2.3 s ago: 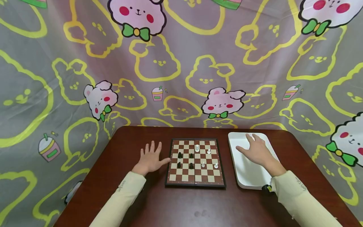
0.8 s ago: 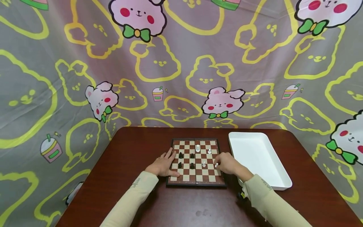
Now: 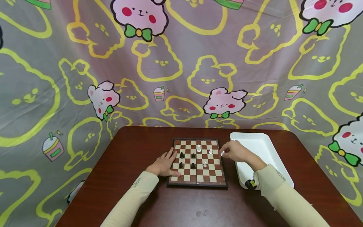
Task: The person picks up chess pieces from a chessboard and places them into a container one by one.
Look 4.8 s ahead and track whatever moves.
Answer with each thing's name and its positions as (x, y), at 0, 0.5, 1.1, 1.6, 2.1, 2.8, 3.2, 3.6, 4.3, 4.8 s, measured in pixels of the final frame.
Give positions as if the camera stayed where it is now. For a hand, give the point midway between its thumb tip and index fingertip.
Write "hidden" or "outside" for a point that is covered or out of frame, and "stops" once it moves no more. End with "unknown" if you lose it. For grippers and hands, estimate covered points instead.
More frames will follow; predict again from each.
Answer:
white chess piece: (222, 153) (234, 143) (241, 143) (234, 142) stops
white chess piece: (210, 151) (210, 151) (210, 151) (210, 151) (210, 151) (210, 152) (210, 152) (212, 149) (230, 140) (243, 142)
right hand: (221, 154) (232, 145) (240, 145) (239, 140) (218, 148) (209, 154) (209, 154) (210, 151) (227, 142) (240, 143)

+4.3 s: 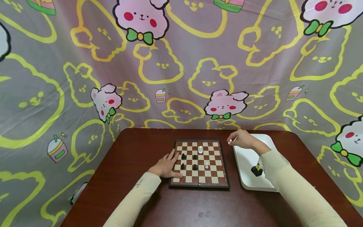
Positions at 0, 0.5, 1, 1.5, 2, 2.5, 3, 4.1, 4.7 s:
white chess piece: (230, 142) (244, 143) (250, 146) (242, 144) (242, 144) (242, 144) (242, 144) hidden hidden
white chess piece: (206, 166) (206, 166) (206, 166) (206, 166) (206, 166) (206, 166) (207, 165) (215, 158) (230, 150)
right hand: (228, 144) (242, 145) (249, 147) (244, 147) (228, 152) (214, 164) (206, 169) (214, 160) (229, 152)

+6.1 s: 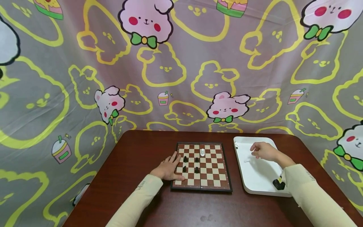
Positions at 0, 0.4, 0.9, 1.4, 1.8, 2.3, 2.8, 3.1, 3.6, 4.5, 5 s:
tall white chess piece: (202, 152) (202, 152) (202, 152) (202, 152) (202, 152) (202, 152) (202, 151) (202, 151) (205, 151) (221, 152) (233, 152)
right hand: (251, 154) (248, 153) (235, 152) (223, 153) (212, 155) (202, 153) (199, 153) (199, 154) (203, 155) (219, 156) (230, 154)

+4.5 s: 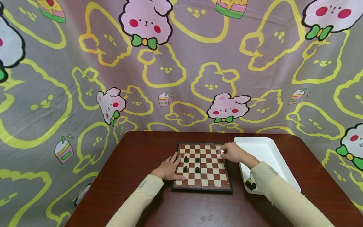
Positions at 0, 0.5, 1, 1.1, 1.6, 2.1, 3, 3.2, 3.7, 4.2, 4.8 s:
tall white chess piece: (222, 152) (233, 151) (243, 152) (245, 152) (254, 154) (261, 156) hidden hidden (257, 145) stops
right hand: (219, 156) (231, 154) (240, 155) (242, 156) (250, 158) (258, 160) (255, 158) (249, 158) (227, 160) (213, 165) (207, 168)

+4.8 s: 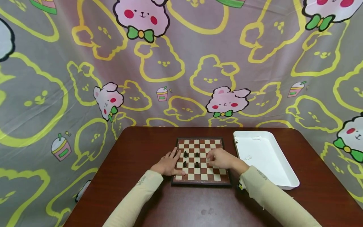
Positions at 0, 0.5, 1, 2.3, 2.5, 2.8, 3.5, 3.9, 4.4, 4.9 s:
black chess piece: (197, 165) (197, 165) (196, 164) (222, 153) (226, 153) (234, 151) (251, 149) (252, 151) (255, 151) (248, 155)
right hand: (207, 162) (197, 164) (195, 167) (221, 154) (226, 154) (234, 152) (251, 151) (252, 152) (254, 152) (256, 151)

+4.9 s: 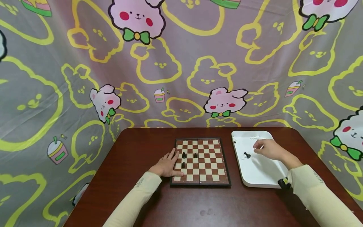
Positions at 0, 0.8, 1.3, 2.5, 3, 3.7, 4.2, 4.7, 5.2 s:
black chess piece: (195, 155) (195, 155) (195, 155) (200, 157) (212, 154) (232, 151) (241, 152) (250, 153) (257, 154)
right hand: (254, 150) (214, 151) (194, 153) (199, 158) (212, 155) (232, 153) (240, 154) (250, 154) (256, 155)

